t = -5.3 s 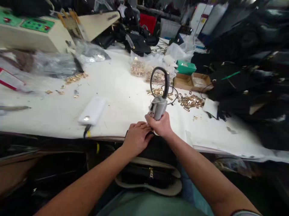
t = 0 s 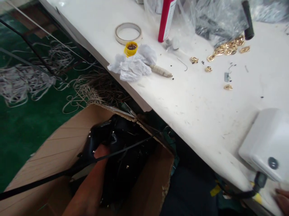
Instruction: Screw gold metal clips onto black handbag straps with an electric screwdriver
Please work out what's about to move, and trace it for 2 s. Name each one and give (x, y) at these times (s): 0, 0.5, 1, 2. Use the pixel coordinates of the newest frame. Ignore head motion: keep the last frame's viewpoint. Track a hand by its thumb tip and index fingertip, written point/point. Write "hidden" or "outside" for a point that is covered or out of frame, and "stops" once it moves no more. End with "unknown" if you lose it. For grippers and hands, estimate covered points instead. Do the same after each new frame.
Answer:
black handbag with wrapped handle: (107, 139) (105, 133) hidden hidden

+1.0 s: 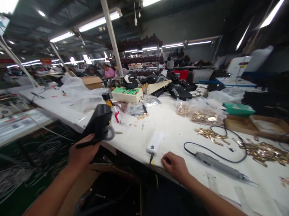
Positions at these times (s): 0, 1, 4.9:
black handbag with wrapped handle: (98, 123) (151, 117) (151, 117)
left hand: (100, 138)/(99, 136) outside (119, 118)/(123, 120)
right hand: (164, 160)/(164, 162) (159, 150)/(156, 141) (141, 154)/(142, 149)

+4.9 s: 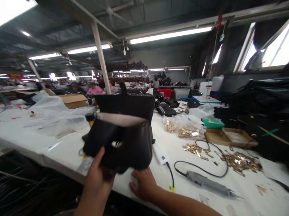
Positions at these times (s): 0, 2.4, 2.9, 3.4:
black handbag with gold clasp: (121, 137) (143, 122) stops
black handbag with gold clasp: hidden outside (110, 186) (131, 125)
left hand: (106, 144)/(110, 144) outside unknown

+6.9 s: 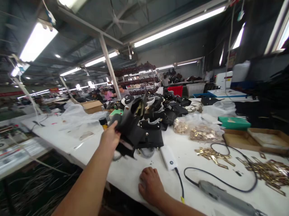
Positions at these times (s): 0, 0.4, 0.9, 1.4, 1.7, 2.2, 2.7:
red glue bottle: (111, 142) (111, 142) (111, 142) (111, 142) (103, 141) (91, 139) (95, 141)

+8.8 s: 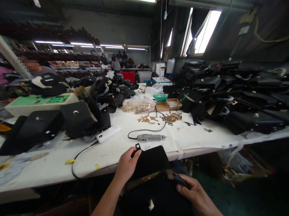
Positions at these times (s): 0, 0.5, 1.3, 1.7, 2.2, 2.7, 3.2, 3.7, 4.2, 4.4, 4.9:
black handbag with open flap: (153, 186) (150, 164) (148, 160) (153, 171) (156, 177) (155, 175) (155, 172) (156, 171) stops
gold metal clip: hidden hidden (149, 124) (149, 131) (150, 139) (149, 139) (149, 138) (151, 138) stops
left hand: (141, 150)/(140, 153) (149, 140)/(148, 146) (148, 141)/(149, 144) (148, 146)/(149, 148) (149, 142)/(150, 148) (149, 141)/(149, 140) (149, 139)/(150, 139) stops
right hand: (178, 185)/(170, 180) (158, 126)/(156, 127) (151, 124)/(151, 125) (150, 133)/(150, 132) (152, 138)/(151, 139) (151, 138)/(148, 140) (152, 137)/(149, 138) (153, 137)/(150, 139) (154, 138)/(151, 139) (158, 135)/(155, 133) (154, 143)/(156, 147)

